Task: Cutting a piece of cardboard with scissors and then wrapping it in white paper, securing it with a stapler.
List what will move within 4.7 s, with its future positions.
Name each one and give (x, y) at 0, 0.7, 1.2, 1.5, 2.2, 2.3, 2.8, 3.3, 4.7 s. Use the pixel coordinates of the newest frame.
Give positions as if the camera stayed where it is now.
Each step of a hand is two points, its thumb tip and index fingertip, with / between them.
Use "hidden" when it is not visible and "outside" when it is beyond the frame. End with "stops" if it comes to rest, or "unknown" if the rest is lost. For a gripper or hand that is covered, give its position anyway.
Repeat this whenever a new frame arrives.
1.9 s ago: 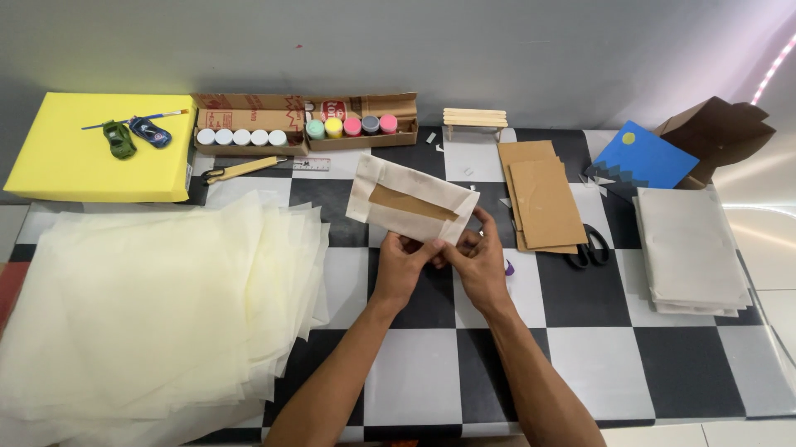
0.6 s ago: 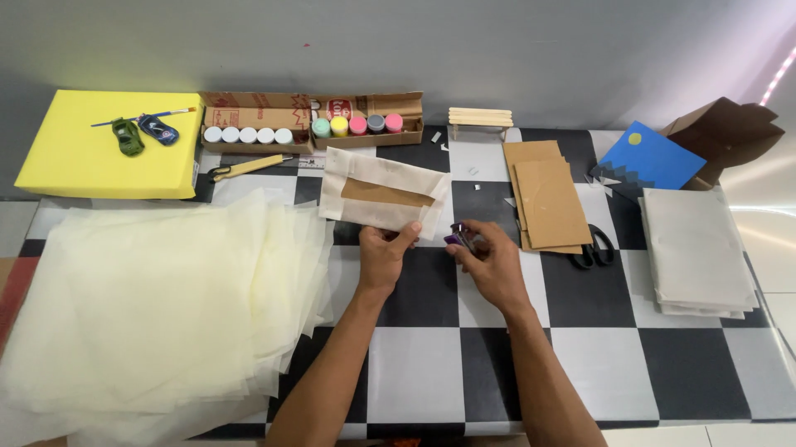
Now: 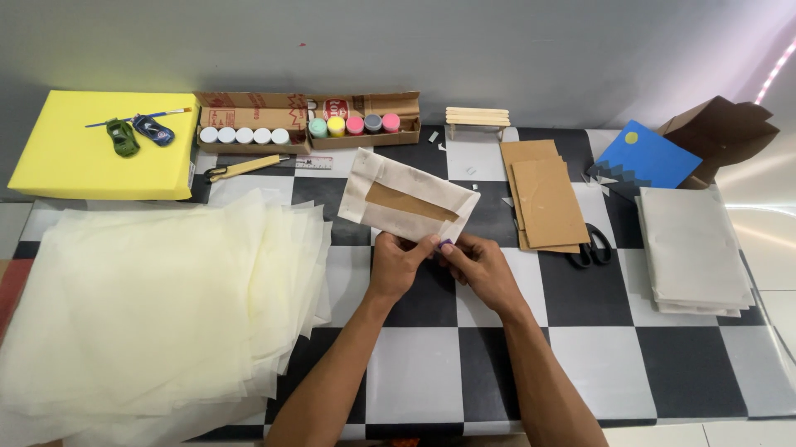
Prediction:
small purple stapler: (446, 246) (443, 247) (503, 237) (497, 239) (472, 240) (470, 240) (465, 244) (462, 244) (473, 239)
left hand: (443, 233)/(436, 239) (430, 229)/(423, 229) (421, 233)/(422, 224) (419, 236)/(422, 228) (454, 263)/(447, 228) (446, 256)/(445, 240) (445, 254)/(438, 254) (441, 249)/(435, 251) (436, 246)/(430, 249)
right hand: (440, 245)/(439, 258) (432, 251)/(432, 258) (471, 233)/(491, 223) (464, 234)/(481, 226) (452, 245)/(461, 231) (451, 247)/(459, 232) (452, 250)/(454, 235) (456, 248)/(453, 236) (450, 245)/(455, 234)

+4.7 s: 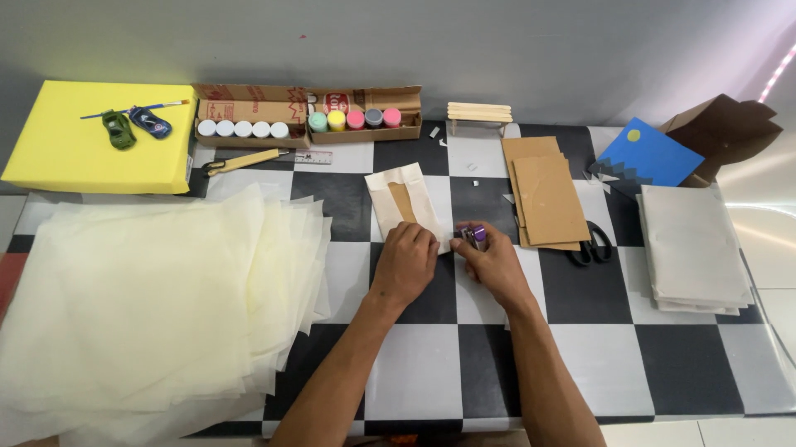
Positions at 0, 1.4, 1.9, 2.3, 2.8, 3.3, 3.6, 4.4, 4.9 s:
cardboard piece wrapped in white paper: (407, 209) (468, 169) (431, 181) (433, 182) (404, 172) (421, 177) (420, 179) (386, 167) (406, 174)
small purple stapler: (475, 236) (502, 228) (477, 236) (478, 235) (446, 239) (447, 238) (451, 236) (470, 232) (460, 245)
left hand: (438, 242)/(431, 245) (441, 228)/(410, 207) (454, 232)/(447, 230) (452, 231)/(443, 234) (429, 222)/(422, 223) (445, 231)/(439, 229) (445, 230)/(440, 233) (414, 211)/(406, 218) (425, 218)/(420, 221)
right hand: (452, 242)/(457, 230) (472, 225)/(479, 226) (448, 237)/(456, 242) (451, 239)/(457, 240) (432, 243)/(434, 225) (442, 239)/(437, 228) (446, 235)/(441, 248) (453, 232)/(469, 215) (446, 245)/(460, 205)

